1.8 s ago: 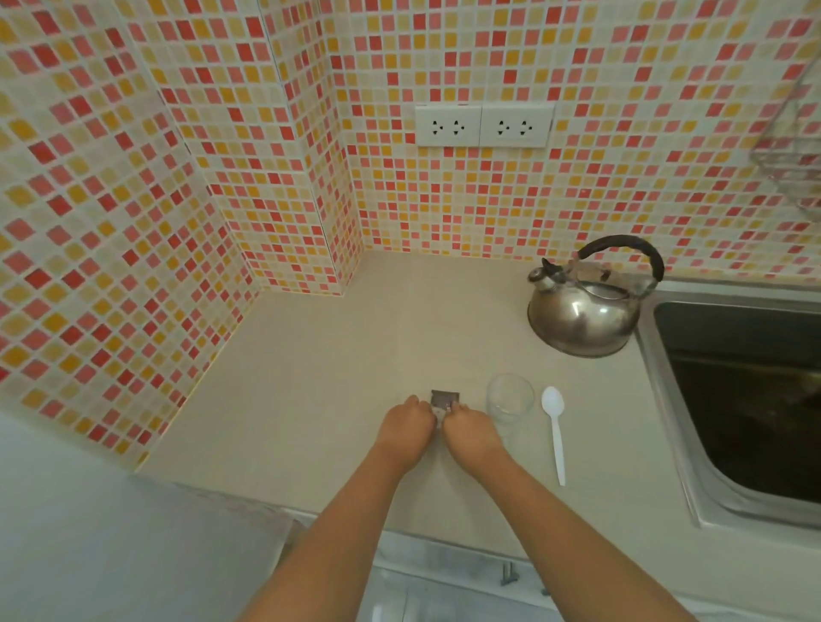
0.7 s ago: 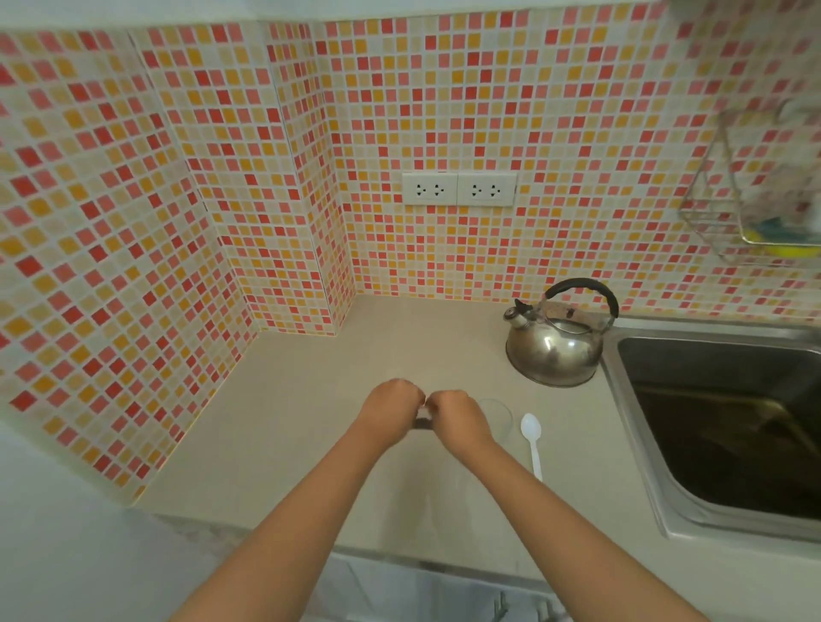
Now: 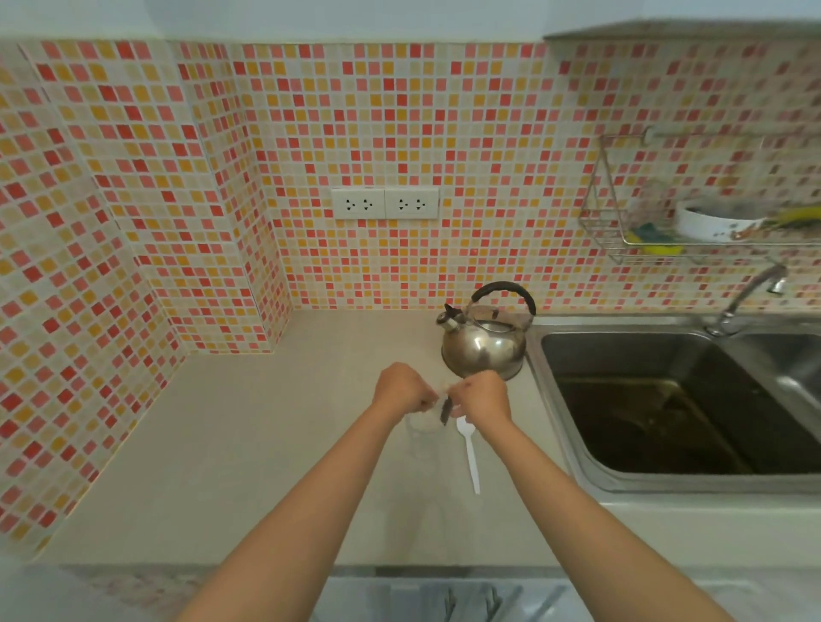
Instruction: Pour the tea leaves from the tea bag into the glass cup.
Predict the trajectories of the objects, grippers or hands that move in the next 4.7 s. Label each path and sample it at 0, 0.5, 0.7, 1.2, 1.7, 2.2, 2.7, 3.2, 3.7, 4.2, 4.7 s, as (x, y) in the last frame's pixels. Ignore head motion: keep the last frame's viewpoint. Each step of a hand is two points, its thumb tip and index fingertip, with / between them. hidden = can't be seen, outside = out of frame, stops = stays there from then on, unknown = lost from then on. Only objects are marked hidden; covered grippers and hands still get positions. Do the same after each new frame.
small clear tea bag: (441, 407) (446, 397) (444, 396) (439, 399) (438, 399) (439, 397) (438, 388) (437, 386) (441, 387) (434, 390) (414, 401)
left hand: (434, 401)/(430, 405) (451, 398)/(443, 399) (447, 396)/(439, 397) (440, 400)/(432, 400) (437, 402)/(435, 407) (432, 397)/(431, 398) (453, 394)/(453, 369) (450, 395)/(441, 363) (454, 394)/(452, 364) (448, 397)/(445, 367) (425, 408)/(423, 377)
right hand: (450, 392)/(451, 403) (450, 389)/(448, 401) (449, 389)/(446, 399) (446, 391)/(441, 400) (443, 397)/(439, 406) (445, 391)/(445, 400) (448, 379)/(454, 391) (452, 377)/(452, 391) (443, 385)/(455, 391) (439, 383)/(448, 390) (469, 436)/(480, 438)

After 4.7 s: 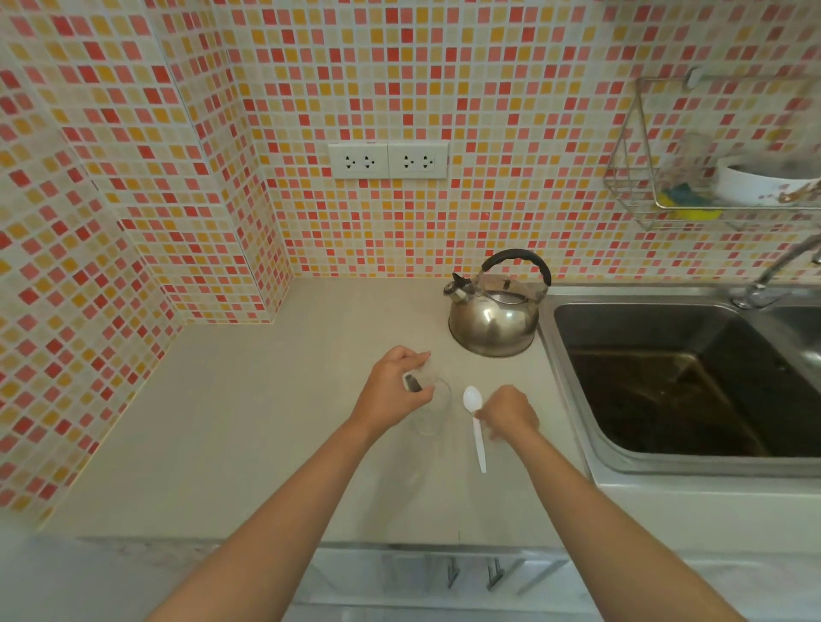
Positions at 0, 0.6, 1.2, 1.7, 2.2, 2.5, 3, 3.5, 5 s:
small clear tea bag: (418, 380) (404, 383) (417, 379) (426, 389) (431, 398) (437, 404) (441, 401) (424, 383) (430, 391)
white plastic spoon: (477, 427) (479, 410) (474, 388) (470, 397) (472, 399) (471, 401) (473, 400) (467, 390) (466, 399)
left hand: (431, 387)/(428, 353) (419, 391)/(417, 359) (424, 389)/(427, 356) (422, 395)/(436, 375) (422, 383)/(427, 385) (422, 382)/(425, 388) (427, 387)/(434, 385) (420, 388)/(435, 369) (413, 384)/(427, 365)
right hand: (476, 414)/(488, 417) (495, 423)/(488, 424) (488, 399)/(479, 389) (481, 404)/(476, 393) (487, 405)/(478, 397) (488, 404)/(479, 392) (490, 404)/(481, 392) (482, 396)/(475, 384) (501, 403)/(492, 413)

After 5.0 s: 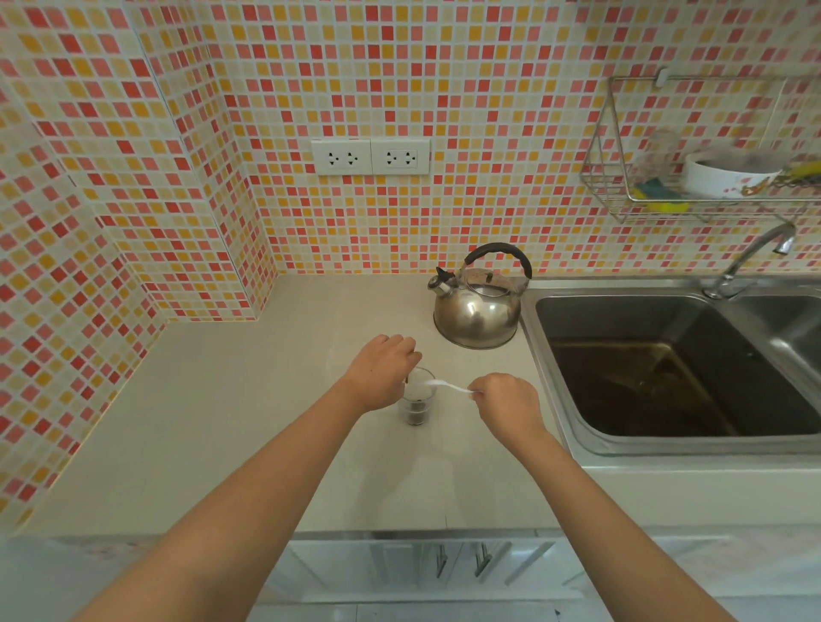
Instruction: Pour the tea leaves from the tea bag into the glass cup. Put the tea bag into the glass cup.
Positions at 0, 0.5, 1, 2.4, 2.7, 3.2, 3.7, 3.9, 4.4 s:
small clear tea bag: (416, 381) (410, 377) (407, 377) (424, 372) stops
white plastic spoon: (450, 386) (473, 417) (466, 426) stops
left hand: (398, 374)/(412, 356) (400, 380)/(413, 354) (406, 382)/(413, 351) (415, 354)/(418, 358) (418, 357)/(419, 358) (420, 358)/(422, 362) (421, 354)/(421, 358) (426, 350)/(426, 351) (417, 351)/(418, 355)
right hand: (485, 390)/(476, 400) (473, 427)/(475, 428) (464, 433)/(469, 432) (442, 357)/(439, 360) (438, 361)/(435, 360) (434, 359)/(432, 362) (438, 356)/(434, 360) (444, 351)/(439, 357) (455, 352)/(438, 352)

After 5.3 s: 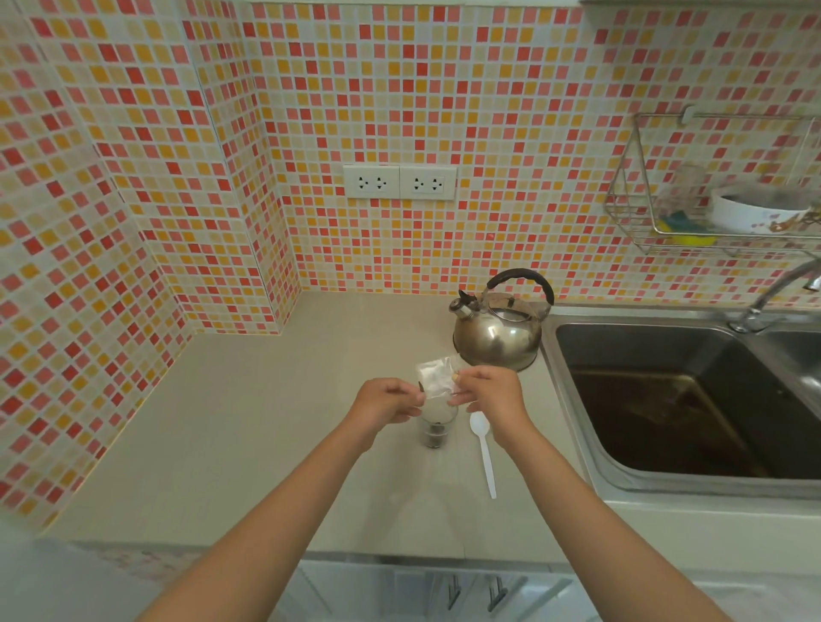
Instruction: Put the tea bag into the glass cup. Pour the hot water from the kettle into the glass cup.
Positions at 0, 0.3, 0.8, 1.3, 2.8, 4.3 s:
small clear tea bag: (436, 378) (389, 399) (366, 437) (360, 444) hidden (368, 445)
steel kettle with black handle: (499, 333) (499, 333) (499, 333) (499, 333) (499, 329) (530, 399)
left hand: (424, 400)/(421, 399) (373, 415)/(371, 414) (348, 455)/(350, 458) (354, 452)/(344, 446) (463, 299)/(461, 294) (452, 365)/(454, 350)
right hand: (460, 383)/(456, 379) (415, 412)/(406, 404) (394, 451)/(389, 436) (391, 454)/(384, 443) (510, 287)/(509, 277) (491, 336)/(486, 324)

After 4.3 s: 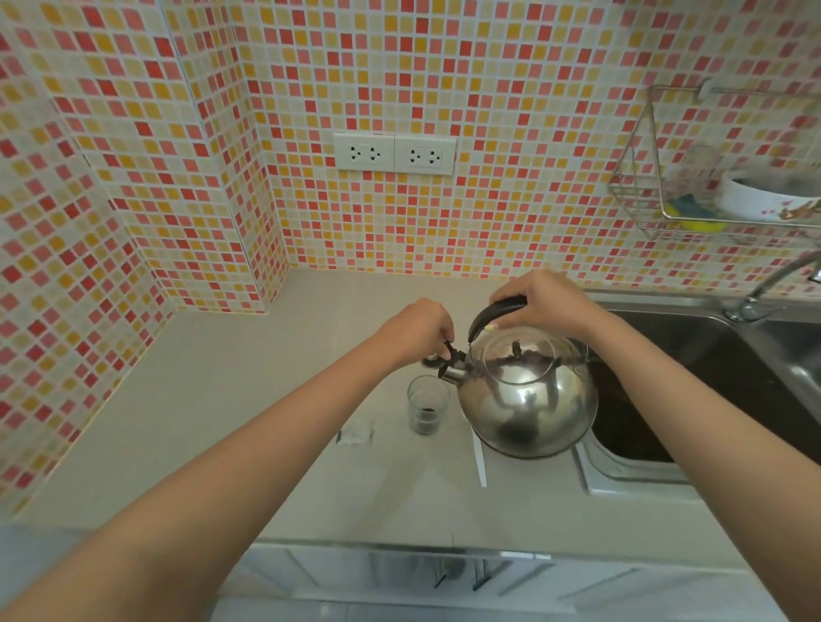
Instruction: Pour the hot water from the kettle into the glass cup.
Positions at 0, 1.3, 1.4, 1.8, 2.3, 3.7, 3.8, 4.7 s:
steel kettle with black handle: (526, 390) (530, 398) (531, 399) (532, 401) (535, 403) (534, 399) (532, 397) (503, 331)
left hand: (447, 353)/(448, 337) (439, 365)/(444, 350) (439, 365)/(444, 351) (441, 365)/(445, 352) (442, 366)/(447, 353) (443, 362)/(447, 349) (444, 360)/(447, 346) (453, 298)/(452, 289)
right hand: (488, 324)/(484, 310) (479, 336)/(482, 330) (480, 336)/(485, 332) (479, 337)/(485, 332) (480, 337)/(484, 332) (486, 334)/(487, 329) (490, 333)/(488, 325) (514, 282)/(510, 273)

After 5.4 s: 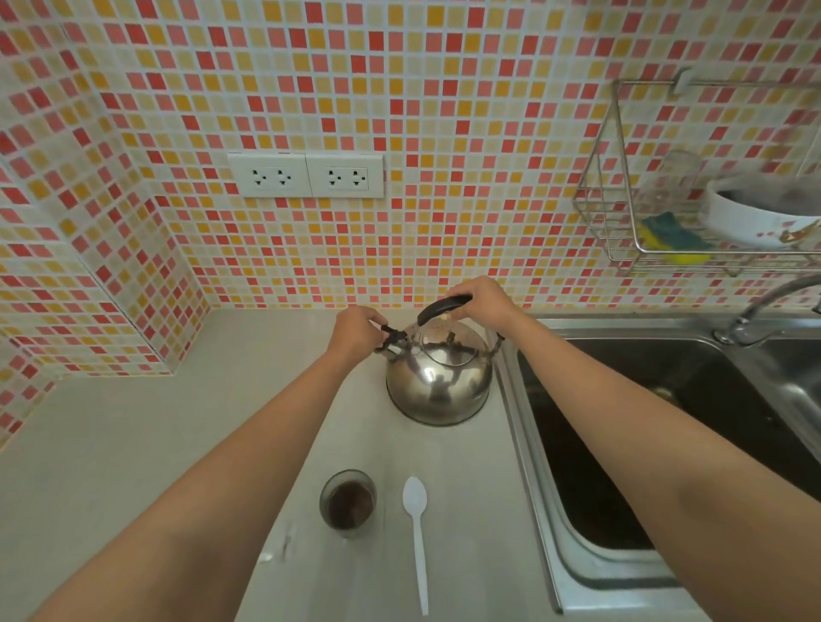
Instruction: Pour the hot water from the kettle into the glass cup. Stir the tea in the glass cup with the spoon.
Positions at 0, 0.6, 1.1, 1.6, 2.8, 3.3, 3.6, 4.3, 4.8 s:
white plastic spoon: (418, 540) (418, 540) (418, 540) (426, 527) (376, 473) (372, 480) (366, 482) (369, 472) (375, 478)
left hand: (383, 336)/(383, 325) (384, 337)/(376, 328) (341, 399)/(343, 390) (340, 563)/(337, 473) (359, 544)/(348, 486) stops
right hand: (454, 319)/(444, 306) (454, 309)/(449, 294) (430, 361)/(425, 337) (413, 573)/(437, 566) (360, 491)/(353, 488) (358, 497)/(353, 496) (351, 496)/(344, 493) (353, 488)/(347, 491) (362, 488)/(354, 494)

